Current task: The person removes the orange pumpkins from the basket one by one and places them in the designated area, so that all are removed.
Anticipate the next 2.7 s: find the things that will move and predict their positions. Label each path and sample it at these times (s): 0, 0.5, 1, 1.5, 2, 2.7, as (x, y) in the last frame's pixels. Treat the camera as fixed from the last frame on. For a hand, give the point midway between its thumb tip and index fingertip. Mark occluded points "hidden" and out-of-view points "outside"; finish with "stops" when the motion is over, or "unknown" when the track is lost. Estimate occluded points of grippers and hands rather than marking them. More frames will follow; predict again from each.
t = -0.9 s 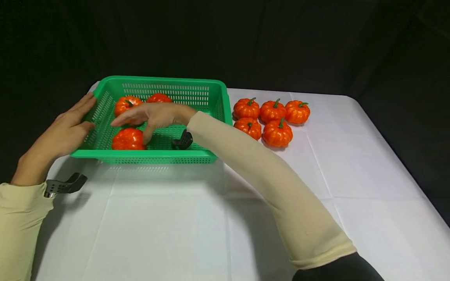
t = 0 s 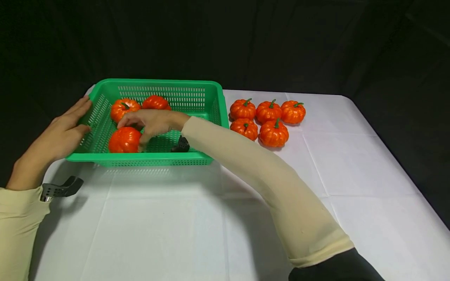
small orange pumpkin: (125, 141) (124, 135) (125, 125) (132, 122) (132, 119) (137, 111)
right hand: (141, 140) (138, 131) (138, 126) (139, 121) (141, 120) (147, 112)

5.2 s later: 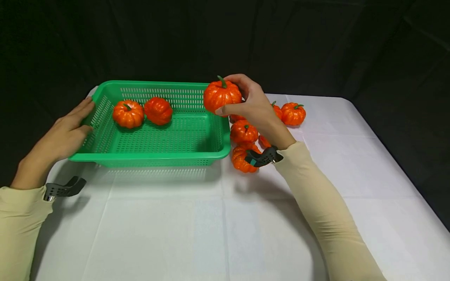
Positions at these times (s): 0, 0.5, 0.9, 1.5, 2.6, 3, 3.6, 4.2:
small orange pumpkin: (223, 98) (237, 99) (250, 101) (267, 104) (294, 107) (301, 111) (305, 119) (303, 125)
right hand: (229, 96) (242, 98) (255, 100) (273, 104) (298, 106) (304, 108) (307, 117) (307, 122)

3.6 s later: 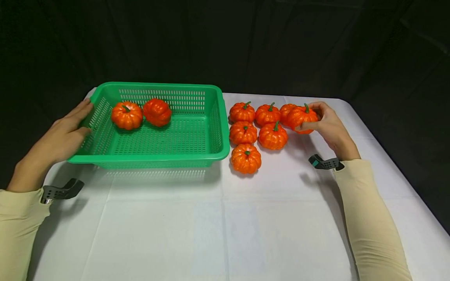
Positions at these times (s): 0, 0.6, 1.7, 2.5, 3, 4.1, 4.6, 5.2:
small orange pumpkin: (303, 120) (302, 126) (299, 131) stops
right hand: (306, 118) (305, 123) (303, 131) (302, 131) (306, 127) (261, 94) (222, 87) (192, 95)

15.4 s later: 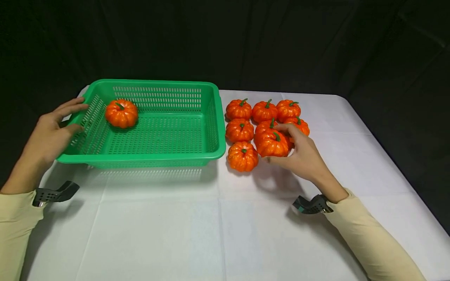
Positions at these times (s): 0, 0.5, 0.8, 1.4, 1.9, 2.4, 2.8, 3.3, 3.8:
small orange pumpkin: (273, 144) (274, 151) (274, 152) (271, 156) stops
right hand: (275, 144) (277, 151) (278, 153) (275, 156) (275, 147) (251, 124) (206, 111) (173, 102) (156, 98)

